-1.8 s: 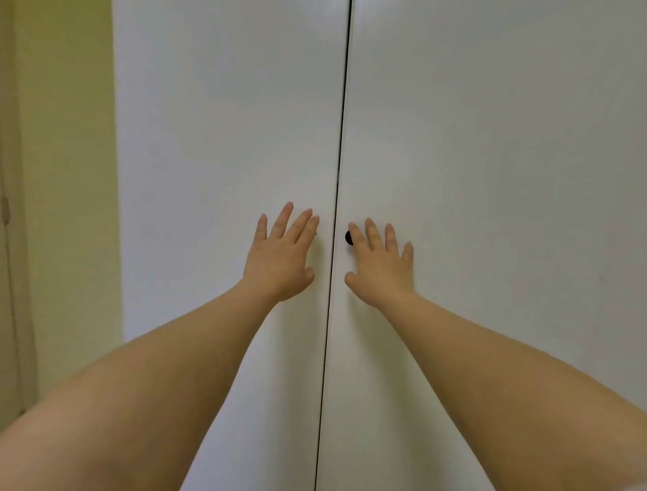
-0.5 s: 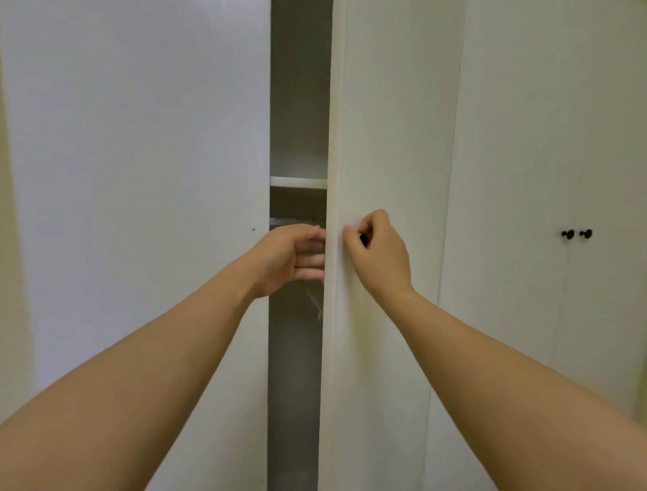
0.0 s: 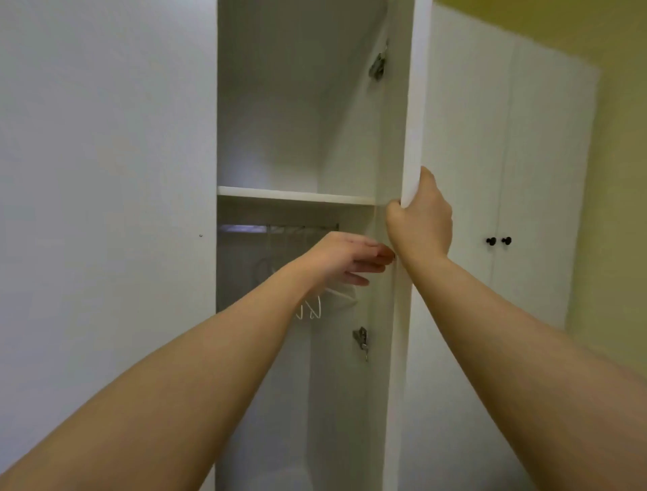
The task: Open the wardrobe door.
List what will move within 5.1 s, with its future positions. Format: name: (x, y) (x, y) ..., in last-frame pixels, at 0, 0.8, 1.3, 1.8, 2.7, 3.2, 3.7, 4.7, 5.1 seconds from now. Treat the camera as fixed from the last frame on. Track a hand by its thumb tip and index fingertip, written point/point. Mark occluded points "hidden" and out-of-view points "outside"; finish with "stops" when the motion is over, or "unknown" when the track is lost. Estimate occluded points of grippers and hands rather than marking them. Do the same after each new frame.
white wardrobe door with black knob: (402, 243) (454, 242) (432, 252) (432, 252) hidden hidden hidden hidden hidden
white wardrobe door without knob: (106, 243) (106, 243) (106, 243) (106, 243) (120, 276) (88, 292) outside outside outside
left hand: (376, 251)/(392, 252) (370, 253)/(377, 241) (249, 270)/(252, 259) (173, 313)/(179, 265) (188, 313)/(161, 273) (142, 267)/(92, 260) outside unknown
right hand: (397, 194)/(414, 162) (467, 253)/(477, 217) (284, 268)/(288, 264) (205, 294)/(215, 270) (209, 274)/(208, 286) (157, 316)/(145, 328) outside unknown

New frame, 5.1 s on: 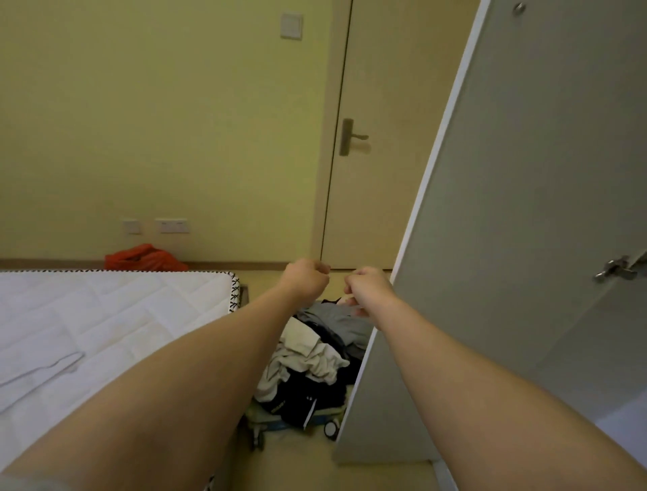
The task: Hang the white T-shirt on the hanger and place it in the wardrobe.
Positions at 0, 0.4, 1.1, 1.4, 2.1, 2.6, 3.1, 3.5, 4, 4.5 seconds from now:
white printed T-shirt: (301, 359) (301, 359) (301, 359) (293, 351) (291, 357) (286, 323) (290, 287) (305, 314) (351, 361) (483, 361)
left hand: (322, 272)/(327, 269) (297, 278)/(303, 281) (274, 307)/(275, 309) (289, 328)/(286, 326) (285, 323)/(284, 329) (271, 271)/(275, 273) (291, 198)/(294, 206) (328, 207)/(321, 213) (402, 221)/(398, 225) outside
right hand: (352, 280)/(343, 282) (318, 292)/(310, 294) (302, 324)/(300, 322) (308, 337)/(313, 336) (303, 333)/(304, 334) (282, 289)/(290, 282) (300, 242)/(304, 247) (304, 233)/(311, 223) (393, 275)/(393, 252) (586, 294)/(588, 279)

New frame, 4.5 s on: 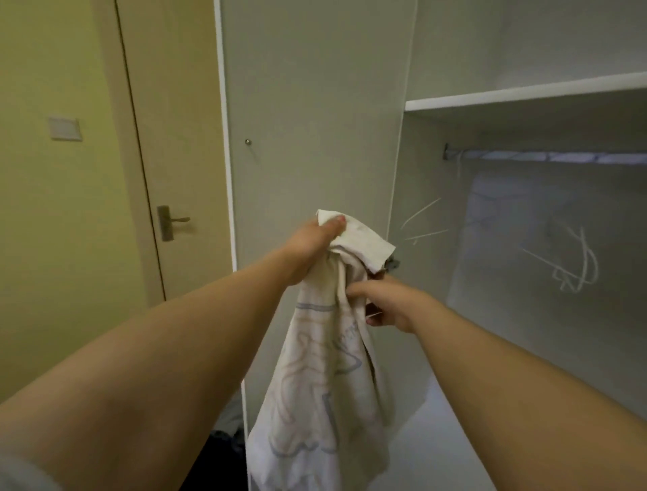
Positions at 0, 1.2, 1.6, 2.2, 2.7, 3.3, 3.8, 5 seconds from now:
white printed T-shirt: (323, 370) (412, 361) (412, 358) (457, 379) (451, 378) (453, 373) (405, 361) (465, 376)
left hand: (342, 218)/(350, 230) (435, 237)/(436, 243) (458, 255)/(457, 241) (475, 260)/(477, 258) (479, 289)/(468, 283) (456, 210)/(450, 219) (485, 247)/(494, 228) (422, 252)/(415, 250)
right hand: (343, 295)/(343, 286) (429, 278)/(455, 250) (453, 272)/(454, 254) (490, 306)/(503, 276) (505, 284)/(536, 283) (473, 300)/(476, 296) (457, 290)/(477, 261) (603, 261)/(594, 260)

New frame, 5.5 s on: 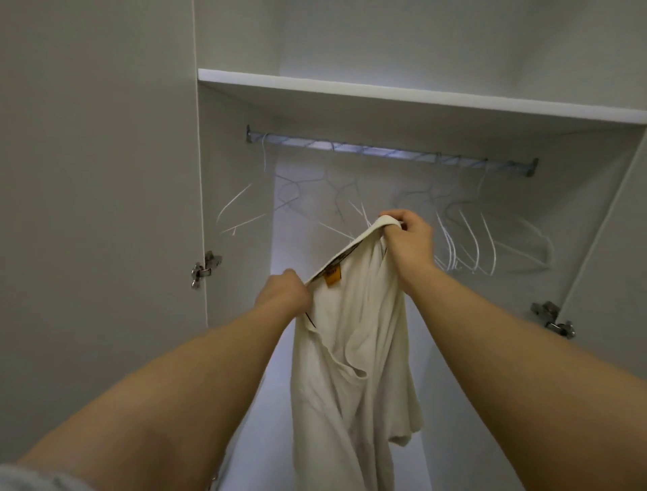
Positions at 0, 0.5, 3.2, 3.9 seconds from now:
white printed T-shirt: (354, 370) (336, 372) (296, 285) (273, 276)
white wire hanger: (336, 211) (336, 211) (328, 203) (323, 188)
left hand: (299, 290)/(291, 285) (281, 245)/(294, 238) (294, 215)/(302, 216) (257, 189)/(243, 178)
right hand: (388, 224)/(377, 214) (417, 238)/(405, 235) (346, 223)/(342, 223) (306, 185)/(303, 183)

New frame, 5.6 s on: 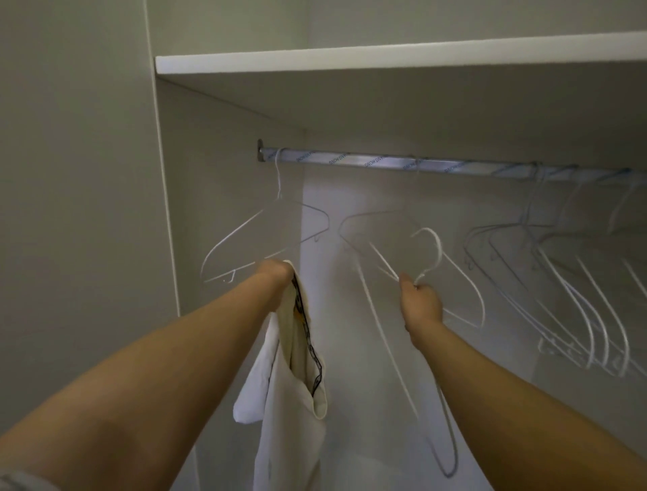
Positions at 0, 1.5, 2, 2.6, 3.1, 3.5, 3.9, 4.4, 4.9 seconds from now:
white printed T-shirt: (288, 395) (252, 446) (310, 444) (317, 439) (318, 402) (305, 380) (314, 392) (324, 384) (331, 392)
white wire hanger: (409, 339) (378, 396) (365, 382) (380, 328) (394, 273) (374, 248) (334, 271) (335, 264) (331, 272)
left hand: (289, 273)/(290, 270) (263, 295)/(269, 294) (355, 319)/(359, 320) (357, 288)/(354, 296) (359, 239)/(360, 254) (341, 204)/(343, 221) (300, 227)/(301, 235) (296, 224)/(295, 226) (298, 245)/(298, 243)
right hand: (403, 272)/(399, 295) (372, 332)/(389, 351) (365, 330)/(366, 339) (434, 308)/(428, 317) (388, 369)/(386, 371) (377, 358)/(381, 366) (419, 327)/(426, 326) (448, 327)/(452, 329) (452, 326)/(454, 329)

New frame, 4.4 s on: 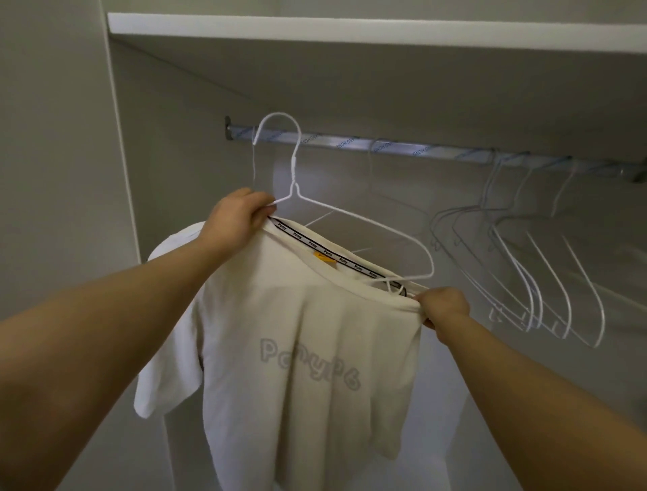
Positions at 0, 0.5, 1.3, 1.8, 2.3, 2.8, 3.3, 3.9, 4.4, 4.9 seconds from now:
white printed T-shirt: (298, 359) (306, 367) (313, 384) (319, 393) (322, 393) (327, 382) (330, 403) (411, 426) (421, 346) (395, 335)
white wire hanger: (308, 243) (304, 251) (326, 282) (338, 298) (350, 290) (345, 273) (346, 307) (409, 344) (446, 232) (403, 226)
white wire hanger: (369, 223) (369, 223) (369, 223) (369, 223) (369, 223) (369, 223) (369, 223) (373, 238) (373, 233) (359, 227)
left hand: (269, 203)/(267, 206) (271, 224)/(271, 223) (300, 249)/(302, 248) (310, 260)/(317, 256) (308, 245)/(304, 248) (307, 234)/(308, 238) (314, 280)/(315, 279) (358, 274)/(350, 273) (356, 232)/(361, 239) (343, 235)/(351, 239)
right hand: (414, 301)/(418, 303) (418, 300)/(419, 303) (393, 266)/(388, 268) (388, 263)/(384, 281) (400, 266)/(402, 280) (415, 242)/(417, 252) (400, 277)/(414, 308) (458, 327)/(465, 335) (458, 227)/(449, 225) (413, 220)/(409, 219)

